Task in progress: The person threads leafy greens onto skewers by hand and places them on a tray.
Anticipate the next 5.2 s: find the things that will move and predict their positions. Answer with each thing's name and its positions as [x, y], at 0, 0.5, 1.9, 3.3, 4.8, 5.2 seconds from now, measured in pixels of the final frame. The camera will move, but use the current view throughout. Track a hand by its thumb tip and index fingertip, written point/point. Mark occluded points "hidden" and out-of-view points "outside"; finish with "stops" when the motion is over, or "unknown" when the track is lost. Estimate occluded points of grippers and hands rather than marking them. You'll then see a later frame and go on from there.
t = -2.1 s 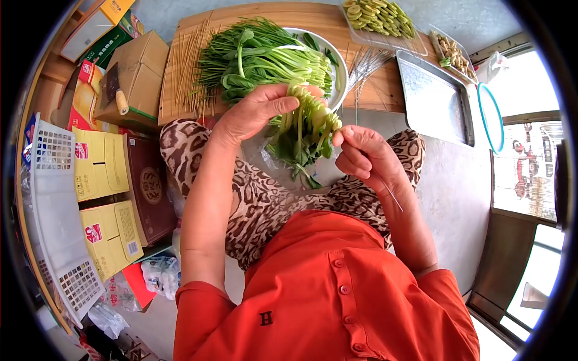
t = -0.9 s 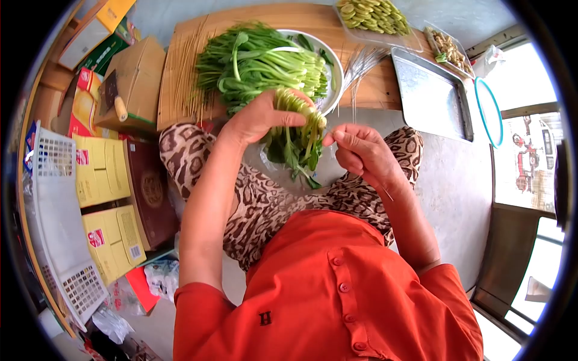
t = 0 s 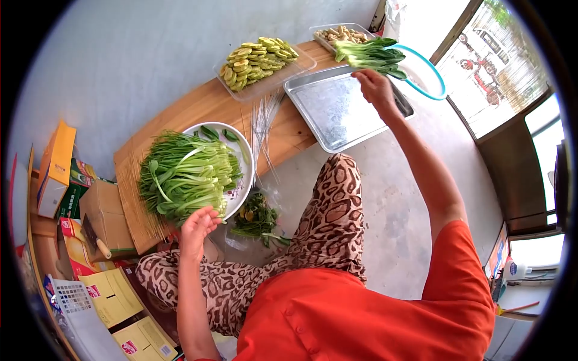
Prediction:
skewer of leafy greens: [368, 56] [342, 99] [329, 105] stops
thin metal skewer: hidden hidden [271, 132] [217, 193] [235, 168] [237, 169]
right hand: [357, 75]/[353, 78] [327, 114]/[325, 115] [279, 135]/[281, 135] [222, 200]/[223, 201] [236, 174]/[235, 178] [237, 175]/[236, 180]

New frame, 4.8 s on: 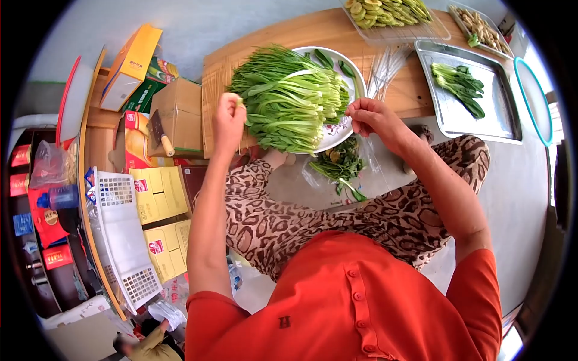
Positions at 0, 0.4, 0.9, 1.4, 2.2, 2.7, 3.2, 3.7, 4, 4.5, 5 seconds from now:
thin metal skewer: [354, 106] [355, 108] [354, 111] [354, 113] [342, 113] [331, 110] [346, 111] [339, 120] [332, 126] [356, 175] [359, 173]
small bunch of bok choy leaves: hidden hidden [291, 128] [256, 103] [310, 160] [321, 166] [317, 154] [297, 172] [309, 168] [286, 157] [291, 156]
left hand: [243, 105]/[242, 103] [306, 141]/[307, 124] [303, 136]/[303, 125] [256, 94]/[250, 85] [312, 122]/[306, 116] [324, 131]/[325, 126] [306, 130]/[312, 129] [309, 149]/[309, 147] [324, 144]/[317, 139] [283, 126]/[278, 124] [285, 123]/[279, 124]
right hand: [353, 113]/[351, 117] [352, 114]/[350, 119] [350, 116]/[351, 121] [350, 114]/[349, 117] [335, 119]/[335, 121] [327, 128]/[325, 126] [343, 123]/[342, 125] [336, 129]/[335, 130] [326, 134]/[327, 137] [329, 150]/[318, 154] [332, 152]/[320, 156]

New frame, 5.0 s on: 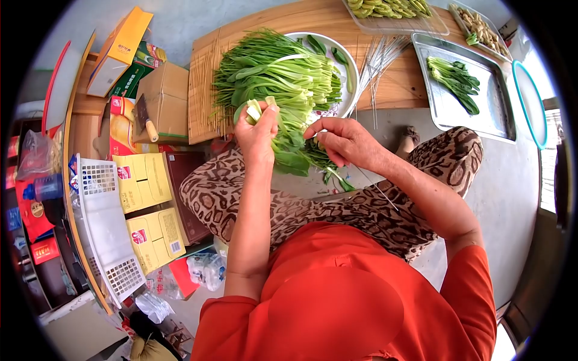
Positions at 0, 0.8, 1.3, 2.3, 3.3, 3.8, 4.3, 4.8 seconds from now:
thin metal skewer: [350, 160] [352, 160] [349, 151] [338, 113] [337, 115] [350, 92] [352, 137] [357, 156]
small bunch of bok choy leaves: [278, 140] [282, 139] [293, 140] [317, 158] [309, 156] [277, 152] [293, 139] [284, 135]
left hand: [272, 105]/[266, 107] [278, 105]/[272, 107] [303, 114]/[293, 113] [326, 126]/[324, 114] [313, 126]/[313, 120] [282, 122]/[281, 122] [296, 111]/[289, 109] [279, 104]/[272, 104]
right hand: [322, 136]/[309, 140] [323, 136]/[311, 140] [325, 119]/[318, 126] [324, 116]/[323, 117] [323, 122]/[326, 119] [341, 93]/[341, 99] [334, 106]/[326, 116] [327, 131]/[321, 142]

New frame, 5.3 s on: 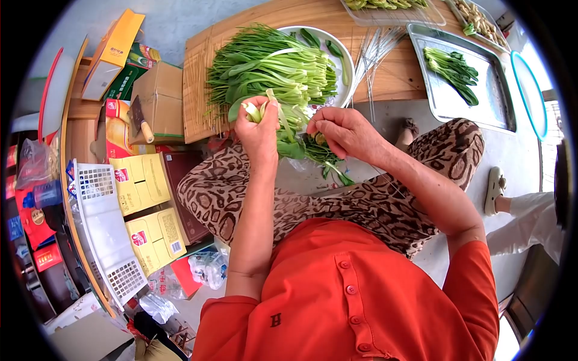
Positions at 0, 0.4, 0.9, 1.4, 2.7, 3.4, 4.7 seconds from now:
thin metal skewer: [354, 151] [354, 151] [358, 152] [353, 140] [366, 136] [362, 150] [354, 134]
small bunch of bok choy leaves: [280, 131] [280, 130] [288, 135] [304, 135] [265, 150] [287, 136] [301, 131]
left hand: [273, 101]/[265, 101] [275, 102]/[268, 102] [292, 111]/[289, 107] [319, 121]/[309, 121] [257, 121]/[258, 119] [273, 107]/[281, 105] [308, 111]/[307, 108]
right hand: [322, 126]/[316, 137] [322, 126]/[316, 137] [321, 120]/[317, 132] [316, 114]/[324, 119] [331, 107]/[330, 102] [328, 121]/[319, 131] [327, 108]/[329, 116]

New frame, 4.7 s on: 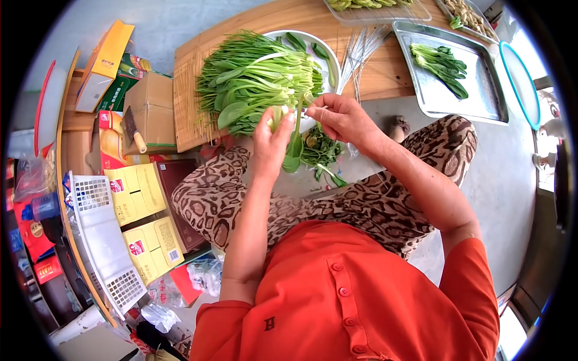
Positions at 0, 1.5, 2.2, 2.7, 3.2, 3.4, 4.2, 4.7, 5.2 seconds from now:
thin metal skewer: [340, 135] [344, 152] [345, 153] [349, 146] [348, 137] [349, 138] [347, 148] [346, 152] [346, 153]
small bunch of bok choy leaves: [287, 135] [269, 137] [272, 137] [293, 132] [302, 136] [298, 137] [273, 137] stops
left hand: [293, 114]/[293, 112] [264, 107]/[260, 109] [267, 107]/[261, 109] [299, 118]/[293, 113] [319, 128]/[311, 119] [282, 119]/[287, 112] [267, 107]/[264, 104] stops
right hand: [311, 111]/[314, 119] [310, 129]/[302, 138] [312, 131]/[306, 140] [315, 117]/[312, 124] [314, 116]/[317, 117] [316, 118]/[320, 119] [311, 119]/[305, 126] [309, 127]/[302, 134] [309, 126]/[304, 134]

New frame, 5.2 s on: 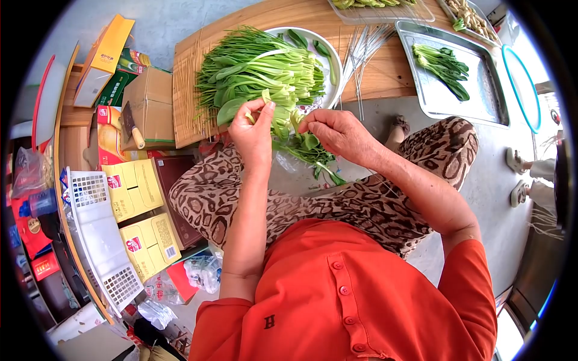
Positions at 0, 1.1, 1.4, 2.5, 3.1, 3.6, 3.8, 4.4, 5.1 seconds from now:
thin metal skewer: [347, 152] [346, 152] [348, 153] [352, 144] [360, 128] stops
small bunch of bok choy leaves: [275, 134] [272, 130] [278, 133] [301, 121] [320, 111] stops
bok choy stalks with leaves: hidden hidden hidden hidden [247, 93] [249, 90] [230, 68] [208, 57] [242, 85]
left hand: [270, 102]/[265, 100] [262, 107]/[271, 101] [267, 106]/[276, 101] [282, 112]/[284, 100] [265, 87]/[271, 78] [258, 87]/[262, 80] [240, 68]/[239, 57] [182, 33]/[188, 26] [258, 82]/[259, 76]
right hand: [310, 124]/[304, 131] [310, 128]/[304, 138] [310, 127]/[304, 137] [320, 116]/[314, 127] [335, 100]/[325, 109] [337, 97]/[327, 108] [336, 97]/[327, 108] stops

